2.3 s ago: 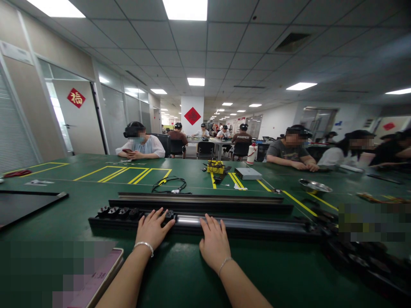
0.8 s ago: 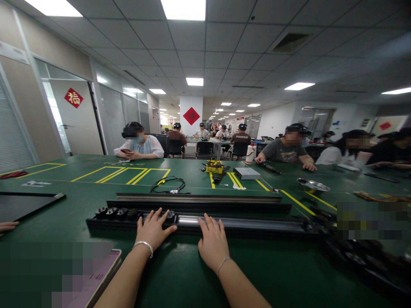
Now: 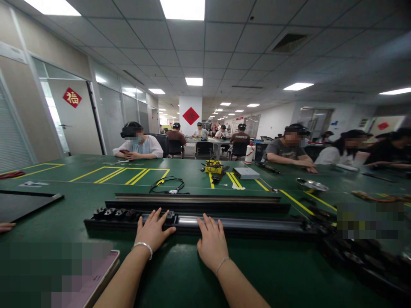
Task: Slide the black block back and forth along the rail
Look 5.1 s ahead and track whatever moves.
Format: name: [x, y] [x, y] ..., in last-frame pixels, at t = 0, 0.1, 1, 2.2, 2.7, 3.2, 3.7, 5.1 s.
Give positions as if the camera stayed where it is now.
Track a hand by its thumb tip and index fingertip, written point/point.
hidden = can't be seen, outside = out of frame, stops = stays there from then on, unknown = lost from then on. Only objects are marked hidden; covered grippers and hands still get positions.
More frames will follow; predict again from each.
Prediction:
black slider block: [170, 217] [171, 217] hidden [176, 218] [177, 218] [178, 219] stops

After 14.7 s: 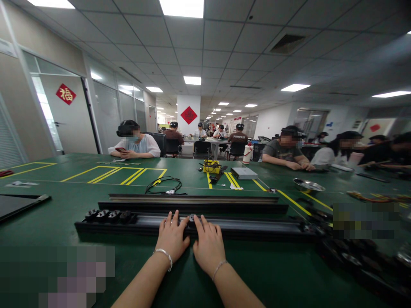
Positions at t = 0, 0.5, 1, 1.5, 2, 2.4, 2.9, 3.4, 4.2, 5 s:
black slider block: [191, 220] [193, 220] [196, 221] [197, 221] stops
left hand: [186, 238]/[188, 218] [187, 238]/[189, 218] [189, 239]/[193, 219] [190, 239]/[194, 218] [192, 240]/[195, 219] [192, 241]/[194, 219] [193, 242]/[195, 218] [194, 238]/[195, 219] stops
right hand: [198, 241]/[194, 216] [198, 241]/[196, 216] [198, 240]/[200, 215] [199, 238]/[202, 218] [200, 237]/[202, 217] [208, 239]/[205, 217] stops

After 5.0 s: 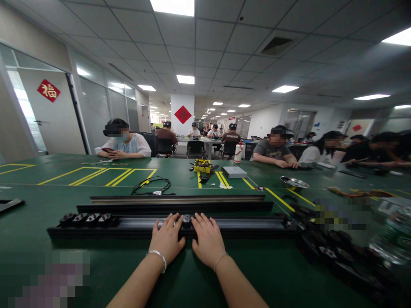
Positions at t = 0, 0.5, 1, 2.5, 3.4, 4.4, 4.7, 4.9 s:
black slider block: [186, 222] [189, 221] [190, 221] [194, 221] [196, 221] [200, 221] stops
left hand: [181, 237]/[183, 218] [184, 238]/[185, 217] [185, 238]/[186, 218] [188, 237]/[190, 218] [188, 237]/[191, 222] [187, 238]/[194, 222] stops
right hand: [193, 240]/[191, 218] [193, 239]/[192, 218] [196, 237]/[197, 216] [199, 234]/[197, 219] [202, 232]/[198, 229] [204, 227]/[200, 224] stops

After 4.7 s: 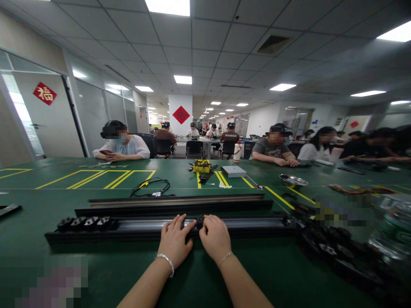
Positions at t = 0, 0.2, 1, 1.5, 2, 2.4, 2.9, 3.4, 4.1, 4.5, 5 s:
black slider block: [200, 222] [200, 221] [203, 223] [203, 222] [203, 222] [203, 221] [203, 222] [204, 221] [205, 221] [204, 221] [209, 220]
right hand: [206, 227]/[200, 224] [206, 226]/[201, 224] [201, 224]/[203, 219] [202, 223]/[204, 221] [201, 222]/[204, 218] [202, 222]/[204, 220] [201, 222]/[205, 220] [202, 222]/[205, 223] [203, 221]/[205, 222] [203, 222]/[206, 222] [209, 221]/[210, 222]

